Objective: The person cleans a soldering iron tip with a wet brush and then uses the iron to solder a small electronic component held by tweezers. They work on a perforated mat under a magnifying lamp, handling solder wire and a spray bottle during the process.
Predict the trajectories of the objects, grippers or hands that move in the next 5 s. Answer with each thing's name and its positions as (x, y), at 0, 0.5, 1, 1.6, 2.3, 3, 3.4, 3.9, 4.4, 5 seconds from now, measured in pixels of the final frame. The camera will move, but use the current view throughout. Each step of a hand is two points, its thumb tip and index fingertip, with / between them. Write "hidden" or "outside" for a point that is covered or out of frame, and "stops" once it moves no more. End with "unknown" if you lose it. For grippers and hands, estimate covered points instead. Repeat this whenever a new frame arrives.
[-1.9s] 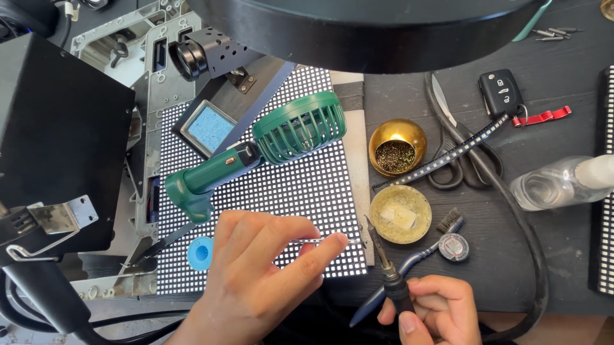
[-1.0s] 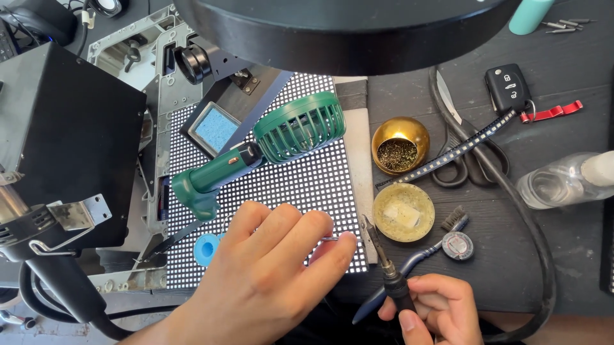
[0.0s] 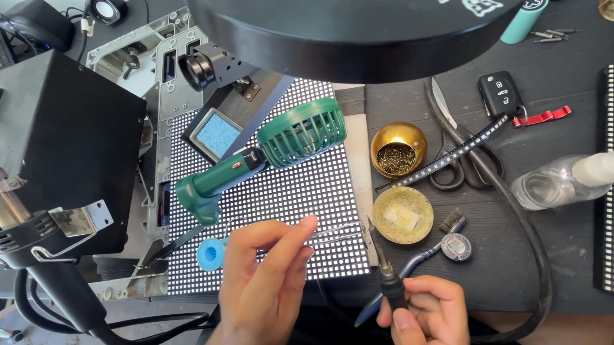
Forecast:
soldering iron with black handle: (390, 284) (388, 286) (386, 288) (385, 288) (383, 290) (389, 289) (385, 289) (382, 291) stops
left hand: (304, 251)/(312, 221) (298, 243)/(301, 225) (302, 241)/(302, 227) stops
right hand: (398, 312)/(407, 287) (395, 310)/(403, 288) (393, 308)/(403, 290) (388, 315)/(402, 291) (386, 320)/(402, 293) (389, 319)/(405, 292) (391, 317)/(402, 294) (384, 319)/(398, 295) (381, 323)/(398, 299) (380, 331)/(398, 301)

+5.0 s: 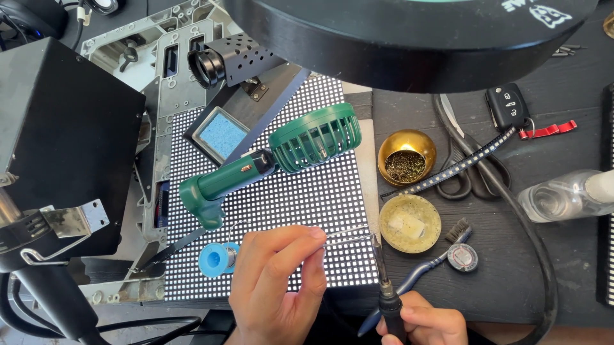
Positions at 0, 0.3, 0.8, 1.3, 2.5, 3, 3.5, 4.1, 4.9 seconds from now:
soldering iron with black handle: (390, 303) (391, 305) (393, 301) (391, 301) (391, 305) (393, 310) (410, 293) (398, 298) (396, 301)
metal tweezers: (325, 240) (326, 240) (326, 238) hidden (320, 243) (318, 240) (305, 262) (314, 263) (320, 255)
right hand: (388, 341)/(407, 311) (392, 344)/(410, 312) (396, 331)/(407, 307) (395, 332)/(406, 306) (393, 344)/(407, 309) (402, 336)/(404, 317) (409, 320)/(423, 298) (400, 323)/(408, 298) (399, 324)/(406, 301)

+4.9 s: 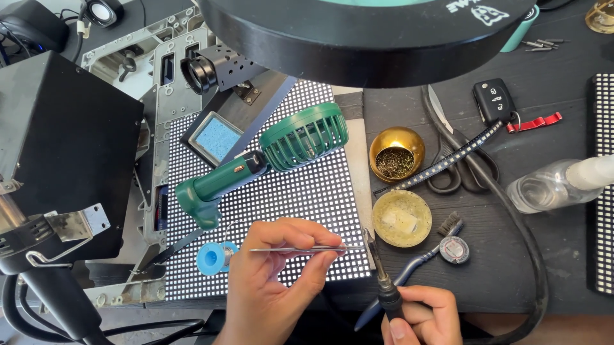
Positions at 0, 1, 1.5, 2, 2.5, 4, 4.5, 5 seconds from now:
soldering iron with black handle: (389, 296) (388, 300) (388, 303) (393, 303) (391, 301) (401, 300) (398, 298) (391, 303)
right hand: (392, 318)/(399, 295) (394, 321)/(397, 304) (394, 326)/(400, 305) (397, 324)/(407, 304) (394, 323)/(402, 302) (405, 322)/(416, 301) (402, 325)/(412, 299) (396, 327)/(406, 302)

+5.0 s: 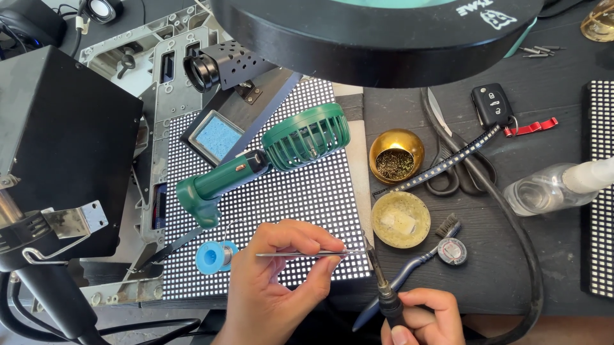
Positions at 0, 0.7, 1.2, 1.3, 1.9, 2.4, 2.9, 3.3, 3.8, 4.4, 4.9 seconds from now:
soldering iron with black handle: (390, 303) (390, 305) (403, 305) (404, 304) (418, 282) (392, 282) (388, 280) (387, 277) stops
metal tweezers: (309, 254) (308, 254) (309, 254) (309, 254) (285, 251) (265, 267) (276, 271) (282, 264) stops
left hand: (333, 261)/(314, 251) (333, 262)/(315, 250) (333, 260)/(315, 248) (333, 261)/(315, 251) (314, 256)/(289, 247) (292, 271)/(262, 263) (300, 273)/(280, 266) (305, 270)/(287, 263) (306, 265)/(292, 258) (305, 264)/(295, 255) (306, 267)/(291, 258)
right hand: (395, 326)/(405, 302) (396, 328)/(404, 304) (408, 325)/(418, 304) (409, 326)/(420, 302) (415, 311)/(425, 286) (387, 310)/(401, 288) (384, 310)/(399, 286) (383, 305)/(399, 282) (382, 303)/(399, 281) stops

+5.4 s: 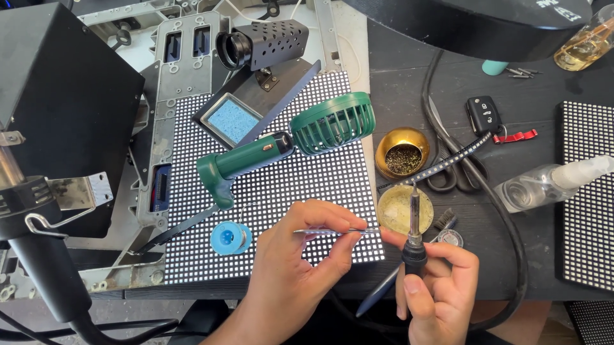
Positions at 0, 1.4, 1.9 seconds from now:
soldering iron with black handle: (414, 253) (419, 259) (433, 259)
right hand: (411, 277)/(425, 257) (414, 282)/(430, 261) (434, 285)/(447, 261)

